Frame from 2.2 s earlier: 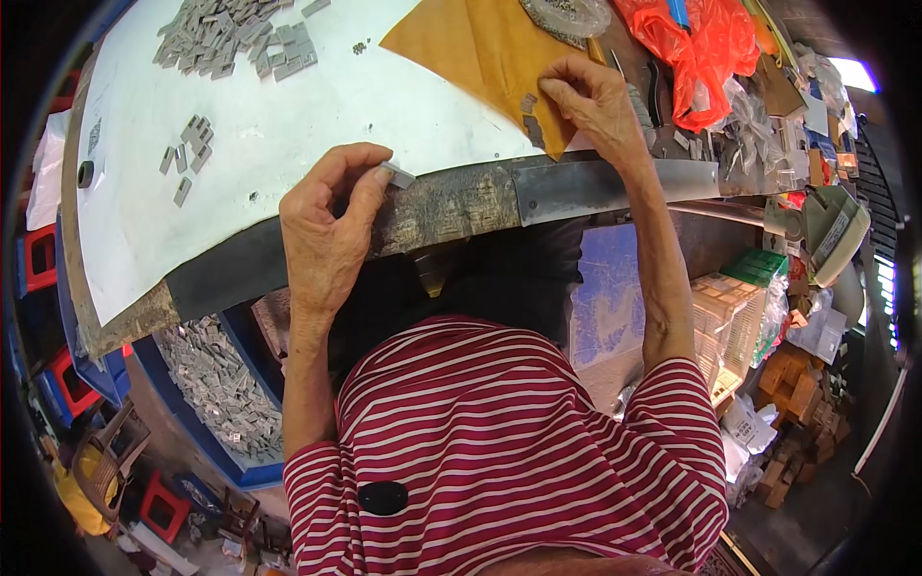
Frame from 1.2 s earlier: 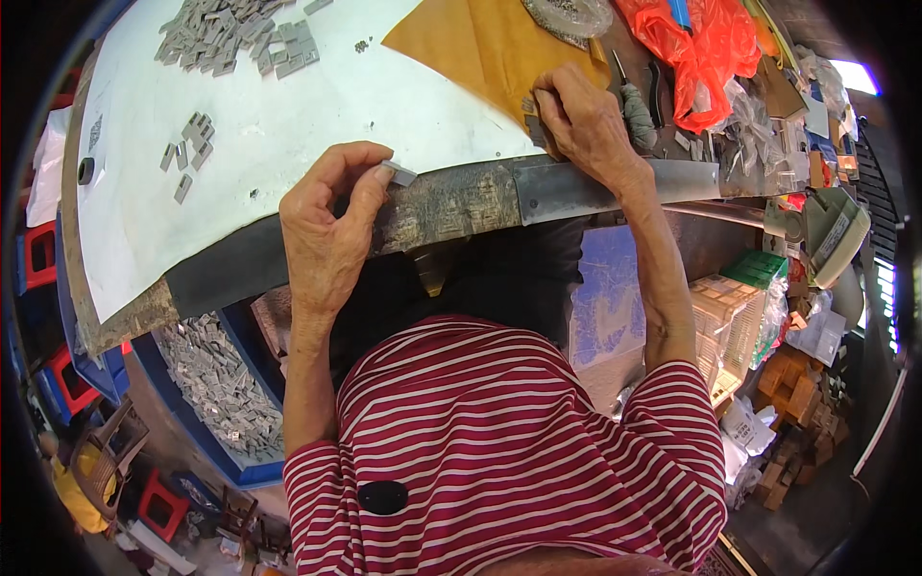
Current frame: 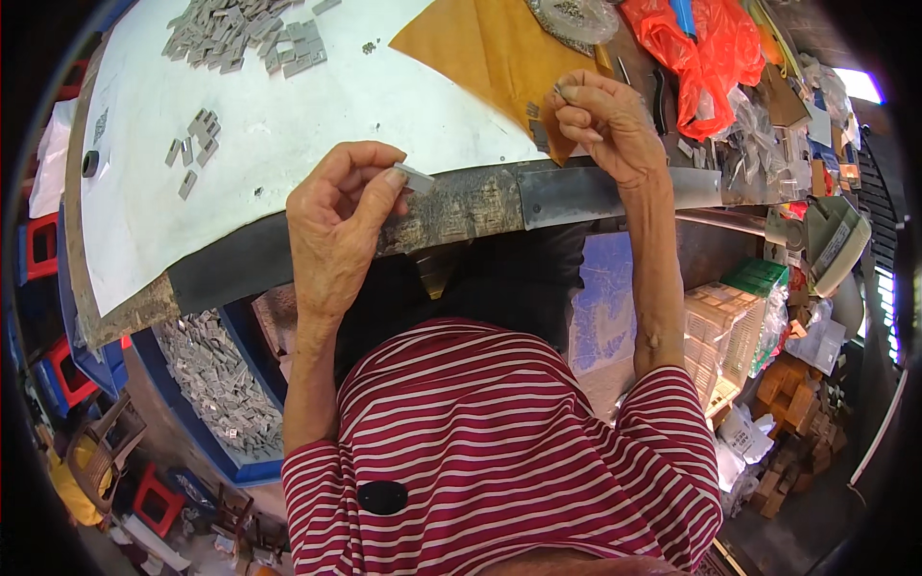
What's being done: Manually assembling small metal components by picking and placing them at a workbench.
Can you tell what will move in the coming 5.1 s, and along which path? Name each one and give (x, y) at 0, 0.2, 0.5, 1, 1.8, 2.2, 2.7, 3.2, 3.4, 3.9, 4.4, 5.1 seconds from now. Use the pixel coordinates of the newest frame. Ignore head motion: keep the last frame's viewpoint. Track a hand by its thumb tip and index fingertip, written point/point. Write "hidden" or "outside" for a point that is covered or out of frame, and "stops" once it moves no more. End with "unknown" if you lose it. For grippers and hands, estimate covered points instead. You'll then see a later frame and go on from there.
gray rectangular metal plate: (415, 179) (416, 169) (412, 166) (414, 159) (431, 179) (442, 185) (439, 191) (440, 190) (438, 192) (440, 196) (427, 185) (433, 182)
tiny metal insert: (558, 91) (553, 102) (481, 154) (433, 165) (444, 174) (449, 181) (441, 185) (443, 190) (441, 190) (442, 192) hidden hidden
left hand: (397, 173)/(400, 158) (397, 166)/(403, 149) (395, 164)/(403, 143) (409, 169)/(415, 134) (417, 184)/(422, 165) (425, 188)/(428, 178) (424, 189)/(433, 182) (428, 190)/(436, 170) (427, 190)/(431, 169) (427, 190)/(432, 171) (424, 193)/(426, 178) (423, 198)/(417, 173)
right hand: (571, 90)/(564, 93) (565, 104)/(557, 99) (491, 148)/(487, 140) (441, 170)/(439, 165) (454, 176)/(451, 168) (456, 187)/(458, 175) (453, 188)/(448, 175) (459, 193)/(452, 183) (452, 195)/(449, 185) (453, 188)/(452, 182) (445, 181)/(440, 177) (469, 168)/(459, 166)

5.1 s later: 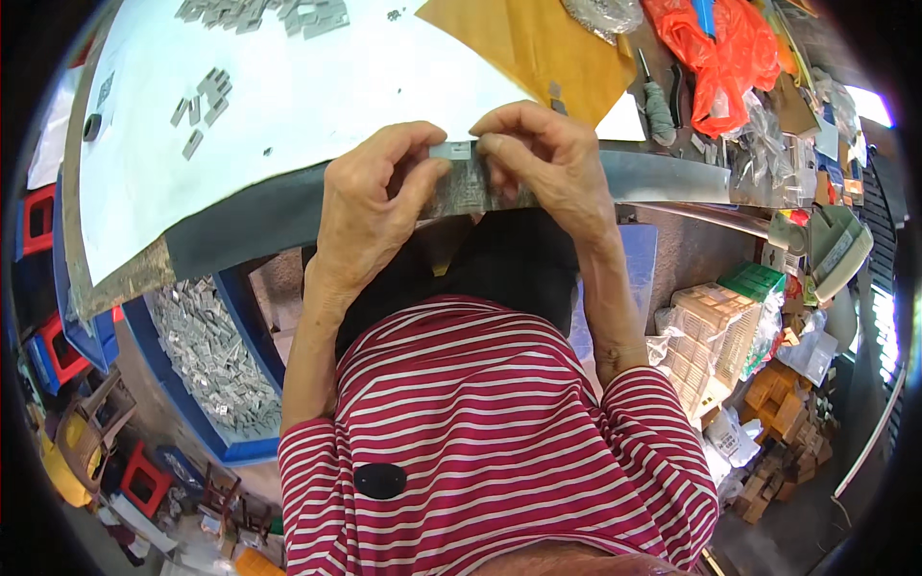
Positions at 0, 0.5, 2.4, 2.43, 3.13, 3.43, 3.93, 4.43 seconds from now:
gray rectangular metal plate: (451, 150) (446, 137) (450, 142) (450, 142) (465, 146) (456, 149) (466, 165) (466, 168)
tiny metal insert: hidden hidden (578, 70) (580, 70) (509, 129) (477, 146) (481, 164) (475, 163)
left hand: (439, 165)/(435, 139) (438, 153)/(431, 128) (440, 158)/(436, 133) (441, 158)/(437, 132) (456, 163)/(449, 137) (449, 164)/(444, 140) (461, 178)/(464, 151) (459, 174)/(462, 151)
right hand: (489, 139)/(479, 136) (571, 91)/(570, 87) (582, 69)/(582, 82) (584, 68)/(584, 83) (515, 120)/(515, 127) (483, 144)/(486, 143) (487, 162)/(490, 150) (482, 160)/(478, 157)

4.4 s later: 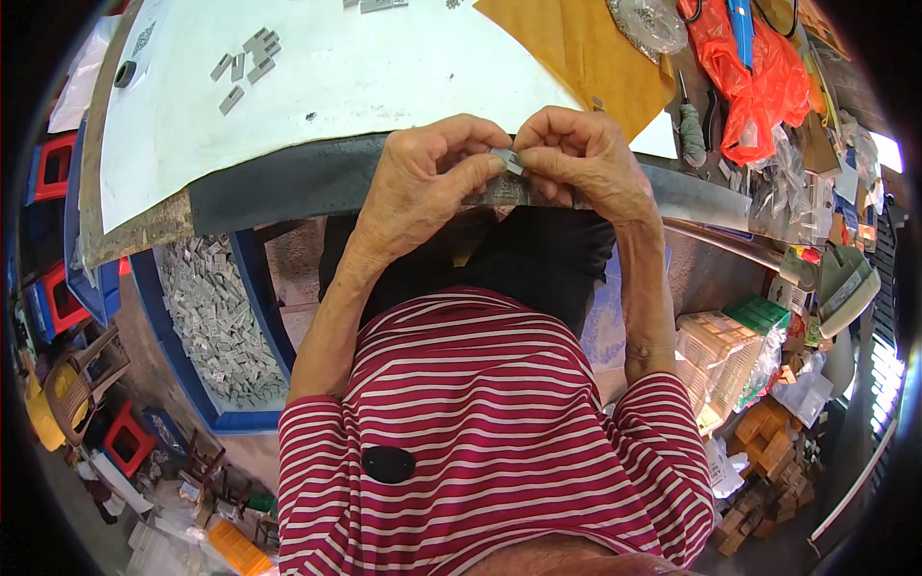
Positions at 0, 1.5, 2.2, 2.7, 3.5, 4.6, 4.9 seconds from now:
gray rectangular metal plate: (507, 160) (262, 88) stops
gray rectangular metal plate: hidden hidden (375, 4) (375, 4) (381, 19) (389, 52) (393, 52)
left hand: (501, 165)/(505, 144) (259, 97)/(253, 91) (257, 96)/(248, 86) (371, 43)/(369, 28) (374, 22)/(370, 10) (387, 63)/(384, 48) (388, 62)/(386, 49)
right hand: (523, 155)/(519, 151) (622, 107)/(608, 102) (604, 103)/(609, 102) (605, 100)/(610, 96) (611, 93)/(614, 101) stops

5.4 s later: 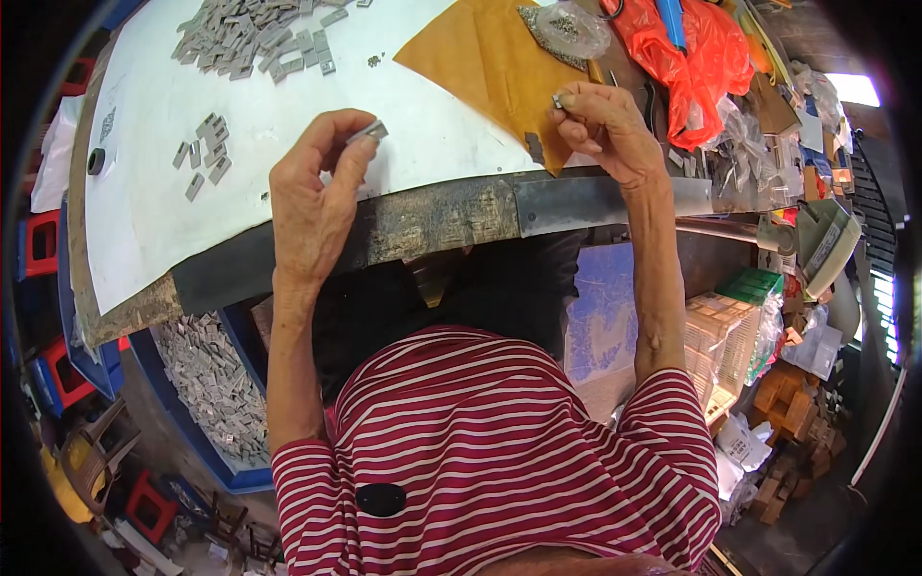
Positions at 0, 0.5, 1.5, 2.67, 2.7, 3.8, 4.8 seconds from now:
gray rectangular metal plate: (367, 134) (428, 174) (440, 187) (434, 191) (434, 191) (430, 188) (212, 199)
tiny metal insert: (558, 101) (503, 146) (455, 183) (445, 189) (445, 189) (438, 185) hidden
left hand: (366, 142)/(370, 126) (427, 185)/(428, 161) (436, 195)/(439, 179) (433, 199)/(437, 184) (432, 199)/(437, 185) (422, 199)/(428, 184) (214, 205)/(204, 197)
right hand: (566, 98)/(561, 111) (511, 138)/(506, 140) (462, 182)/(458, 173) (449, 189)/(449, 181) (449, 189)/(449, 182) (446, 178)/(442, 180) (496, 156)/(479, 153)

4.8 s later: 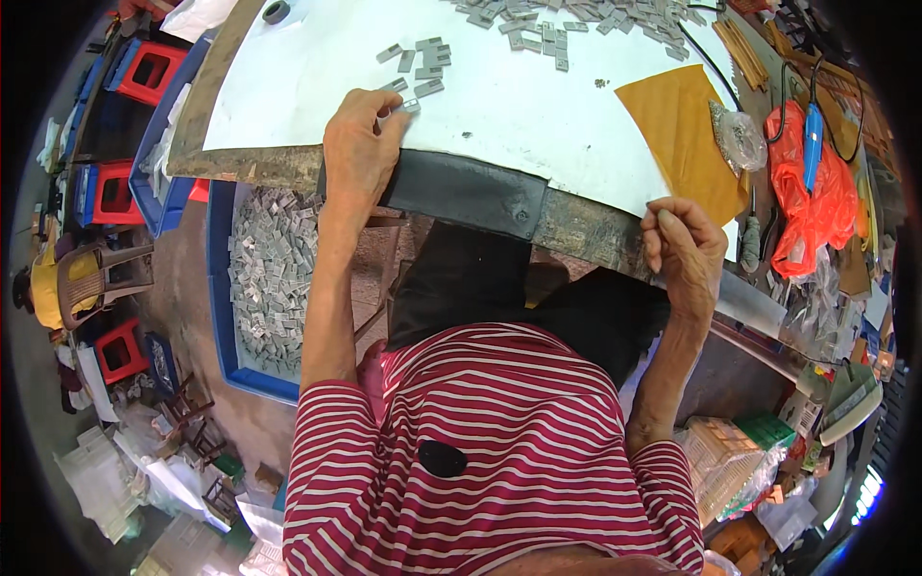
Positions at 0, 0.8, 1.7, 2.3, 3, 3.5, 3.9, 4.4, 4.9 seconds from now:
gray rectangular metal plate: (406, 108) (404, 102) (388, 78) (393, 80) stops
gray rectangular metal plate: hidden hidden hidden hidden hidden (544, 82) (544, 76) (545, 108) (589, 142)
tiny metal insert: hidden hidden hidden hidden hidden (692, 194) (693, 199) (678, 205) (633, 191)
left hand: (406, 115)/(398, 102) (399, 108)/(393, 104) (380, 85)/(376, 76) (470, 91)/(480, 80) (546, 65)/(560, 53) (547, 87)/(548, 79) (552, 84)/(552, 75) (550, 95)/(537, 88) (581, 134)/(588, 128)
right hand: (666, 212)/(653, 203) (712, 243)/(702, 233) (703, 220)/(700, 215) (691, 218)/(694, 216) (686, 220)/(691, 217) (697, 203)/(696, 203) (701, 201)/(693, 207) (686, 204)/(679, 206) (640, 192)/(636, 192)

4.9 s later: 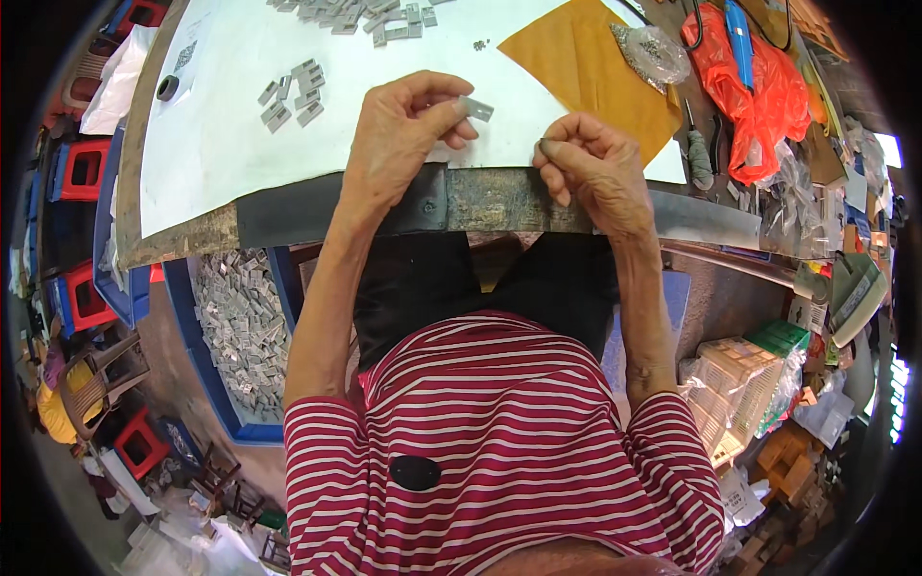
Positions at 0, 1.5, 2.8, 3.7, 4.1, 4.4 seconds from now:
gray rectangular metal plate: (477, 109) (517, 137) (514, 150) (511, 146) stops
tiny metal insert: (542, 144) (533, 140) (519, 150) (518, 145) (513, 142) (518, 135)
left hand: (465, 104)/(473, 95) (506, 137)/(513, 122) (507, 147)/(516, 135) (502, 142)/(512, 129) stops
right hand: (549, 143)/(545, 144) (544, 138)/(540, 133) (526, 150)/(524, 147) (528, 141)/(522, 137) (520, 140)/(519, 138) (528, 131)/(520, 131)

